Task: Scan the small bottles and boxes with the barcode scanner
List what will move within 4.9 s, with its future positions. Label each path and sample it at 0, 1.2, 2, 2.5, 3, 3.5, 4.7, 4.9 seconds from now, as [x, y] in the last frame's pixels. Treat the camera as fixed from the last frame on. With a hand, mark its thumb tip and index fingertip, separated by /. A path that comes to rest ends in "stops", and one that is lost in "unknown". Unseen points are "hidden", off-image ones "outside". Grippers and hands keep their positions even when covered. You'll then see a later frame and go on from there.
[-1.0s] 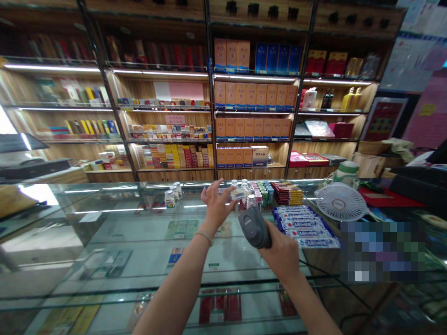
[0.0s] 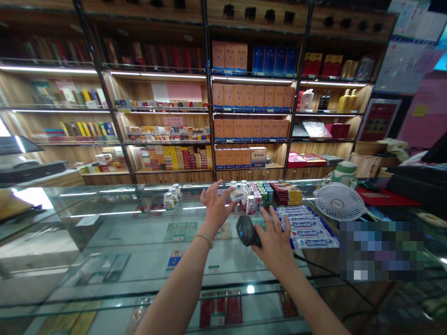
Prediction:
black handheld barcode scanner: [254, 235] [255, 246] stops
small white gum bottle: [237, 195] [234, 191] [245, 192] [245, 195] [243, 190] [244, 193] [163, 207] [156, 215]
left hand: [235, 200]/[233, 190] [234, 197]/[229, 187] [242, 199]/[241, 200] [248, 203]/[239, 192] [241, 199]/[239, 192] [239, 198]/[239, 197] [160, 217]/[160, 216] [152, 224]/[153, 224]
right hand: [253, 241]/[255, 231] [248, 197]/[250, 188] [250, 193]/[248, 187] [249, 192]/[250, 189] [251, 191]/[249, 189] [250, 192]/[250, 191] [173, 208]/[173, 210] [165, 215]/[165, 217]

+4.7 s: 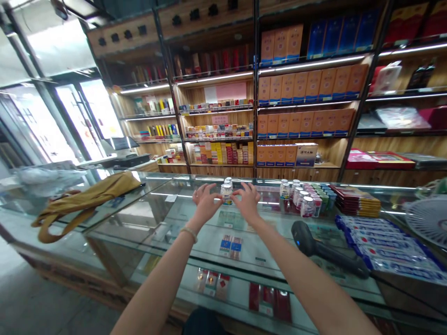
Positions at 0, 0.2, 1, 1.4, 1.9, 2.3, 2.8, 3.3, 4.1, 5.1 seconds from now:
left hand: [222, 200]/[222, 200] [216, 205]/[216, 205] [217, 203]/[217, 203] [217, 201]/[218, 201] [217, 201]/[218, 199] [217, 198]/[210, 184] [223, 188]/[218, 176] [244, 180]/[239, 169] [268, 177]/[265, 166] [279, 189]/[279, 185]
right hand: [233, 194]/[233, 196] [226, 200]/[225, 201] [227, 201]/[225, 203] [227, 199]/[226, 200] [228, 198]/[228, 198] [228, 199]/[234, 186] [234, 194]/[237, 180] [263, 182]/[266, 169] [298, 179]/[299, 168] [287, 187]/[287, 183]

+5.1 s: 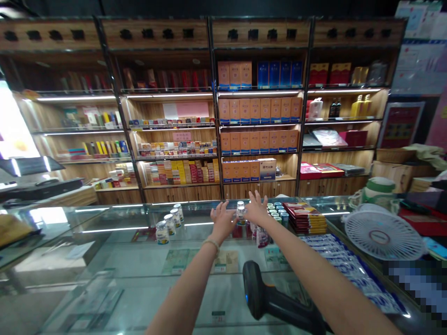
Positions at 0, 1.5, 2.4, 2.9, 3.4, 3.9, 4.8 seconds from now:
small white gum bottle: [241, 210] [246, 238] [253, 228] [255, 223] [256, 230] [257, 227] [254, 230]
left hand: [236, 219]/[237, 213] [240, 239]/[239, 238] [248, 225]/[246, 225] [248, 224]/[248, 223] [249, 228]/[250, 224] [260, 240]/[250, 231] [249, 230]/[248, 230]
right hand: [243, 216]/[245, 211] [250, 238]/[251, 232] [259, 221]/[258, 223] [261, 223]/[260, 220] [261, 229]/[260, 222] [261, 225]/[261, 220] [263, 229]/[264, 211]

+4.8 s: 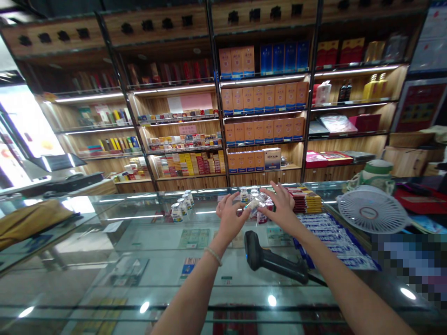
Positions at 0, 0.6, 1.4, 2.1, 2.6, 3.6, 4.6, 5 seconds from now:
black handheld barcode scanner: [269, 260] [269, 260] [269, 260] [265, 257] [266, 250] [280, 243] [267, 255] [272, 259]
left hand: [248, 208]/[247, 208] [249, 207]/[242, 194] [249, 213]/[246, 200] [249, 214]/[247, 201] [247, 213]/[246, 201] [247, 212]/[245, 200] [247, 212]/[245, 200] [245, 207]/[241, 198]
right hand: [260, 206]/[261, 192] [263, 205]/[265, 198] [265, 207]/[264, 195] [269, 264]/[263, 241] [274, 261]/[266, 245] [284, 251]/[280, 237] [260, 271]/[266, 247] [257, 202]/[266, 197]

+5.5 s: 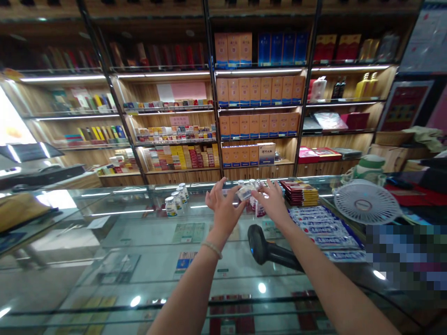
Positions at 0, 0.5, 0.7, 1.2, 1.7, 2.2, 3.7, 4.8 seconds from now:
small white gum bottle: [245, 192] [252, 193] [252, 193] [249, 191] [247, 188] [218, 182] [163, 219] [167, 216]
left hand: [246, 200]/[240, 188] [242, 193]/[242, 191] [244, 196]/[246, 189] [245, 197]/[244, 193] [245, 195]/[241, 193] [214, 191]/[211, 189] unknown
right hand: [252, 189]/[254, 194] [257, 189]/[255, 189] [257, 190]/[254, 189] [257, 191]/[256, 190] [254, 189]/[251, 188] [225, 188]/[222, 184] [168, 221]/[169, 221] [172, 222]/[173, 223]

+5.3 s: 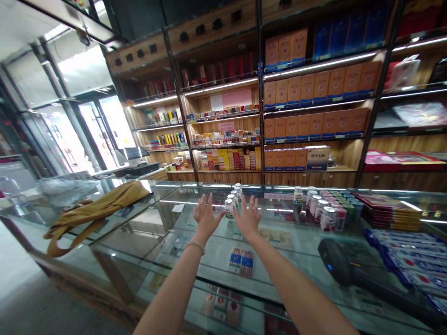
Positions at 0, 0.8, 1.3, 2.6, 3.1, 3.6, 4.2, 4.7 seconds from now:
small white gum bottle: [298, 195] [298, 195] [298, 195] [297, 188] [299, 181] [315, 190] [316, 199] [317, 199]
left hand: [225, 210]/[212, 195] [249, 185]/[241, 171] [280, 183]/[272, 170] [296, 192]/[293, 190] [298, 184]/[293, 185] [311, 196]/[308, 193] [312, 199]/[309, 198] [311, 197]/[309, 198]
right hand: [237, 210]/[244, 197] [271, 188]/[275, 174] [314, 180]/[317, 168] [296, 183]/[297, 183] [303, 179]/[300, 176] [321, 192]/[316, 190] [324, 201]/[318, 197] [326, 202]/[321, 198]

